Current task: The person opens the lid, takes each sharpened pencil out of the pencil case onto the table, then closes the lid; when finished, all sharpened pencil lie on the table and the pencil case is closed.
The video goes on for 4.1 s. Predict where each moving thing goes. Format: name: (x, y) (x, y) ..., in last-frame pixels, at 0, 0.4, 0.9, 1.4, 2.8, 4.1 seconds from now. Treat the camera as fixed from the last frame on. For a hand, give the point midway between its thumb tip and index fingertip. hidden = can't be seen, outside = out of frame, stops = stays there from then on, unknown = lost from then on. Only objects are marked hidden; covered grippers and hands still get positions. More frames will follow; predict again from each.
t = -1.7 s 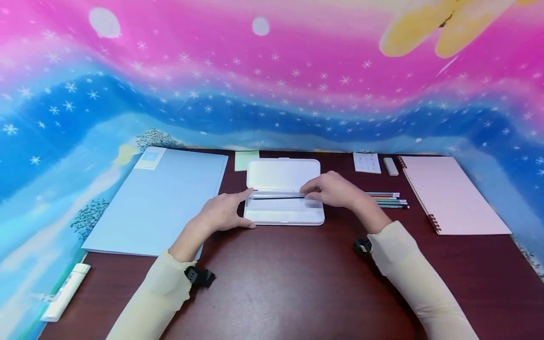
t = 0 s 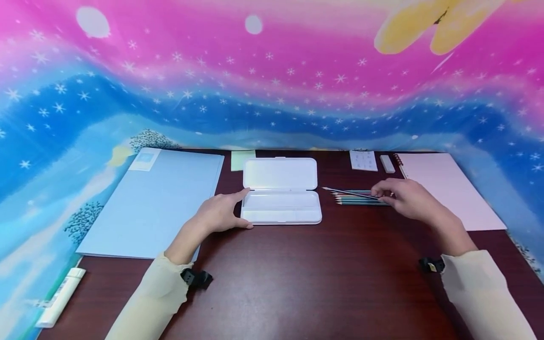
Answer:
dark blue pencil: (351, 194) (366, 204) (365, 207) (367, 208) (375, 207) (375, 207)
right hand: (371, 197) (385, 205) (386, 204) (387, 206) (305, 164) unknown

